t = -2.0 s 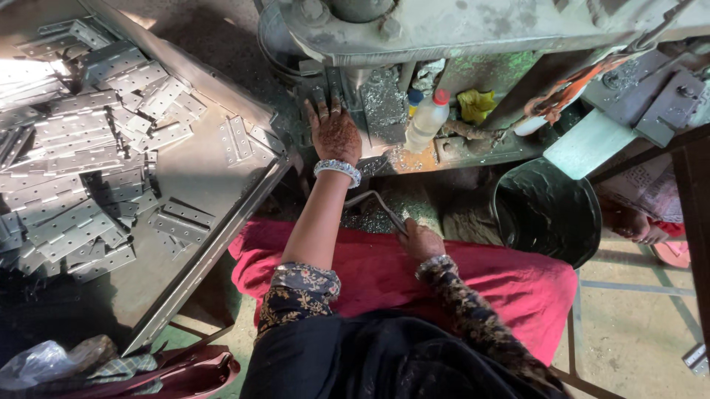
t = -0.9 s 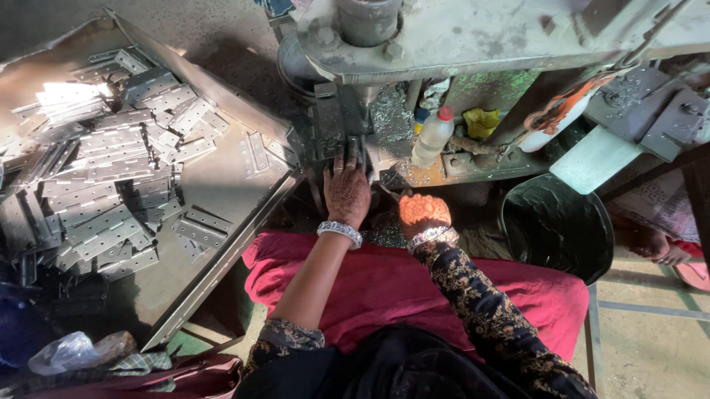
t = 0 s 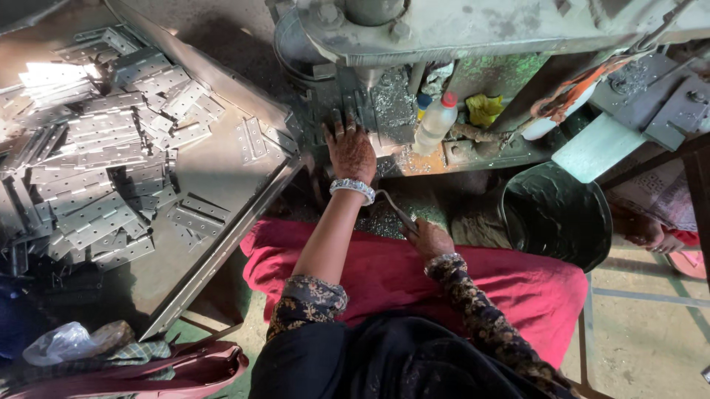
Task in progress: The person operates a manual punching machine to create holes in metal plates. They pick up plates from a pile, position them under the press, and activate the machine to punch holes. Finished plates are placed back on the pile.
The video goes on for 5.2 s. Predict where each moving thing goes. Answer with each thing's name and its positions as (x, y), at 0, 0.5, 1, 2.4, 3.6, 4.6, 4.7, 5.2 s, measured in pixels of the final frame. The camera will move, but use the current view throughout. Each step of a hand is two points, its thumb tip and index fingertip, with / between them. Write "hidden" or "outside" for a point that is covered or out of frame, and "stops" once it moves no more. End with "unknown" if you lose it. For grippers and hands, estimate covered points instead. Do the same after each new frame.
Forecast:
bent metal press lever: (395, 207) (395, 206) (394, 204) (372, 172) (365, 181) (395, 185) (396, 185) (394, 208)
perforated steel hinge plate: (349, 111) (349, 103) (346, 96) hidden hidden hidden hidden hidden
perforated steel hinge plate: (251, 140) (251, 140) (251, 140) (228, 167) (213, 179) (368, 140) (366, 138) (352, 116)
left hand: (365, 139)/(359, 128) (363, 128)/(354, 115) (362, 125)/(354, 112) (232, 174)/(217, 158) (222, 177)/(211, 173) (385, 163)/(385, 146) (382, 166)/(377, 146) (368, 142)/(357, 128)
right hand: (398, 223)/(417, 225) (399, 228)/(415, 230) (401, 228)/(416, 226) (383, 187)/(394, 175) (373, 209)/(376, 192) (401, 198)/(416, 186) (402, 199)/(417, 186) (401, 224)/(418, 223)

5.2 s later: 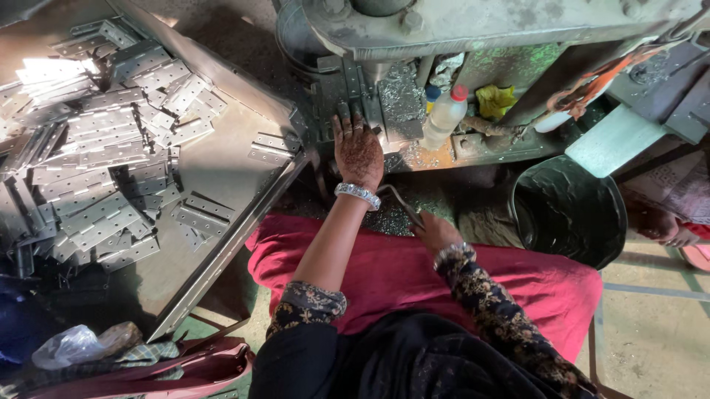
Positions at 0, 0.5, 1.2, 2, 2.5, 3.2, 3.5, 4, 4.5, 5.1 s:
bent metal press lever: (401, 202) (401, 202) (398, 185) (394, 168) (397, 169) (400, 187) (399, 186) (398, 182) (403, 179) (382, 162)
perforated steel hinge plate: (357, 109) (359, 106) (350, 92) (360, 104) (355, 129) (356, 105) (352, 98) (352, 90) (347, 132) hidden
perforated steel hinge plate: (204, 214) (204, 214) (204, 214) (204, 214) (204, 214) (204, 214) (204, 214) (204, 214) (204, 214) (186, 188)
left hand: (373, 135)/(363, 120) (369, 129)/(363, 113) (363, 117)/(358, 110) (374, 144)/(371, 130) (370, 148)/(360, 133) (369, 126)/(364, 121) (367, 124)/(362, 114) (366, 115)/(361, 109) (357, 147)/(348, 121) (220, 183)/(189, 177)
right hand: (408, 218)/(426, 217) (404, 221)/(420, 220) (407, 212)/(426, 209) (405, 192)/(407, 175) (408, 185)/(411, 177) (419, 208)/(427, 203) (419, 208)/(424, 197) (422, 209)/(427, 197) (426, 195)/(432, 194) (409, 165)/(418, 163)

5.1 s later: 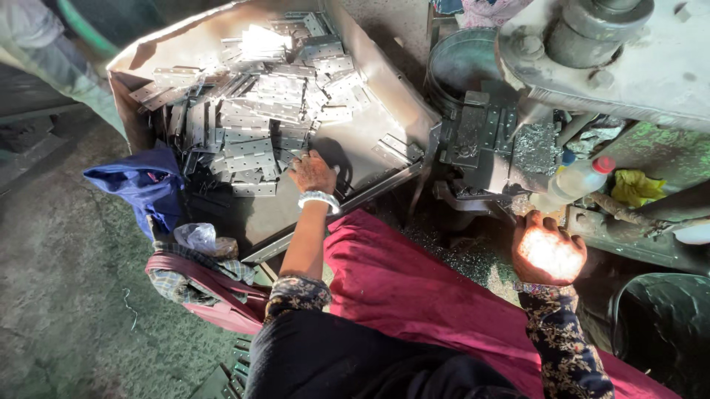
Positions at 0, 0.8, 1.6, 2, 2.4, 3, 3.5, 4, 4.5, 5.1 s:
bent metal press lever: (494, 206) (491, 210) (501, 227) (490, 251) (493, 252) (493, 242) (493, 241) (508, 213) (499, 217) (497, 230)
perforated steel hinge plate: (314, 162) (334, 173) (484, 146) (487, 152) (491, 145) (490, 136) (495, 125) (519, 137) (487, 152) (489, 144)
left hand: (335, 169)/(313, 155) (334, 184)/(331, 164) (496, 183)/(486, 159) (492, 182)/(488, 164) (488, 175)/(490, 163) (486, 164)/(483, 155) (489, 160)/(484, 152) (505, 171)/(514, 153) (490, 185)/(484, 168) (490, 172)/(483, 164)
right hand: (521, 220)/(532, 221) (510, 227)/(523, 226) (514, 254)/(524, 240) (499, 279)/(514, 281) (499, 274)/(512, 279) (504, 271)/(519, 261) (507, 264)/(512, 267) (508, 231)/(511, 230) (507, 232)/(512, 220) (512, 260)/(519, 265)

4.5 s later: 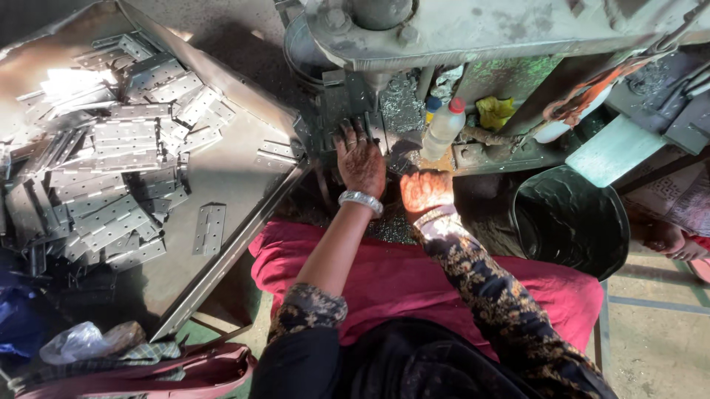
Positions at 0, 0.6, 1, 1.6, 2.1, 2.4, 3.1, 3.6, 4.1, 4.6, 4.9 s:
bent metal press lever: (397, 177) (400, 189) (402, 192) (402, 208) (392, 172) (392, 173) (397, 178) (402, 179) (402, 188) (404, 200) (403, 191)
perforated steel hinge plate: (357, 124) (357, 115) (355, 104) (355, 100) hidden hidden hidden hidden hidden hidden hidden
perforated steel hinge plate: (277, 153) (277, 153) (277, 153) (277, 153) (277, 153) (277, 151) (341, 152) (357, 117) (359, 117) (360, 107) (354, 100)
left hand: (377, 151)/(366, 137) (373, 140)/(365, 133) (371, 135)/(366, 126) (371, 125)/(362, 118) (288, 174)/(281, 155) (270, 152)/(272, 133) (323, 155)/(324, 134) (378, 150)/(371, 143) (375, 143)/(369, 133) (371, 133)/(364, 123) (370, 130)/(365, 123)
right hand: (408, 188)/(408, 176) (422, 211)/(429, 212) (422, 215)/(429, 204) (422, 231)/(428, 209) (420, 190)/(423, 192) (419, 180)/(423, 181) (417, 197)/(421, 193) (417, 197)/(422, 193) (423, 211)/(430, 205) (423, 220)/(429, 204) (422, 217)/(426, 203)

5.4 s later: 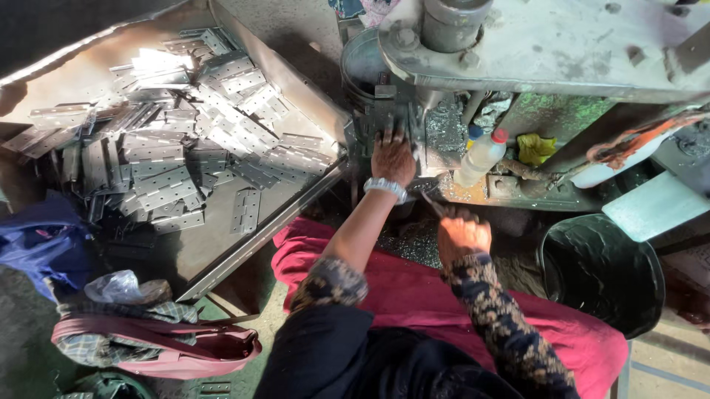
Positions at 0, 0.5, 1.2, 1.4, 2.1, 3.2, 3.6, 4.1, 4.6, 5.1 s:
bent metal press lever: (433, 204) (440, 192) (432, 232) (434, 222) (431, 225) (433, 222) (439, 211) (439, 191) (432, 212) (432, 206)
perforated steel hinge plate: (399, 124) (416, 130) (403, 133) (401, 130) (399, 134) (401, 119) (367, 156) hidden hidden hidden
perforated steel hinge plate: hidden hidden hidden hidden hidden hidden (307, 159) (311, 153) (364, 162) (402, 139)
left hand: (412, 152)/(406, 137) (428, 151)/(426, 150) (417, 163)/(409, 147) (418, 159)/(412, 150) (411, 165)/(407, 153) (414, 146)/(409, 137) (378, 172)/(379, 147) (318, 160)/(316, 154) (346, 156)/(350, 145) (415, 172)/(405, 166)
right hand: (447, 218)/(452, 214) (448, 206)/(451, 203) (450, 260)/(455, 255) (452, 244)/(459, 246) (451, 248)/(459, 233) (450, 247)/(458, 244) (455, 232)/(465, 232) (460, 210)/(464, 211) (437, 235)/(451, 227) (440, 222)/(455, 224)

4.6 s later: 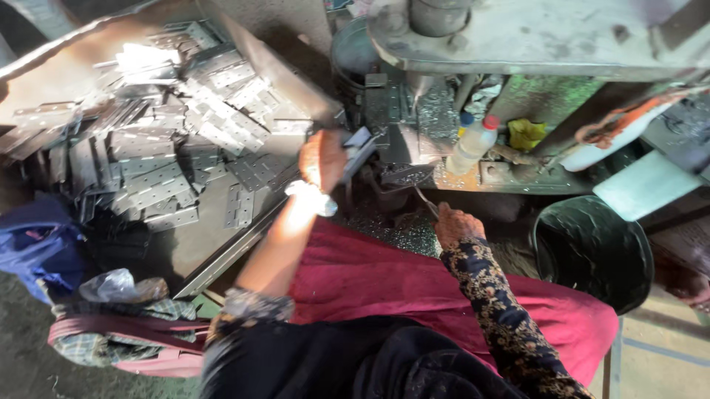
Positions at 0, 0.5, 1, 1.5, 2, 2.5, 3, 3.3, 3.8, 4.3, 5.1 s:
bent metal press lever: (426, 201) (426, 195) (429, 202) (431, 204) (426, 217) (431, 186) (429, 188) (432, 200) (427, 215) stops
perforated steel hinge plate: (356, 153) (394, 128) (395, 121) (393, 113) (393, 104) (406, 154) (393, 145) (400, 126) (396, 124) stops
left hand: (338, 147)/(342, 136) (407, 161)/(398, 156) (409, 150)/(402, 143) (406, 138)/(399, 128) (406, 133)/(401, 124) (401, 167)/(401, 155) (408, 162)/(403, 154) (414, 154)/(403, 144) (407, 154)/(398, 142) (408, 145)/(401, 133) (403, 153)/(400, 135)
right hand: (432, 223)/(445, 215) (434, 210)/(449, 211) (437, 228)/(452, 229) (434, 230)/(454, 231) (435, 232)/(452, 233) (439, 203)/(442, 203) (442, 202)/(445, 193) (444, 218)/(451, 211) (433, 234)/(449, 235) (430, 237)/(448, 237) (428, 235)/(443, 239)

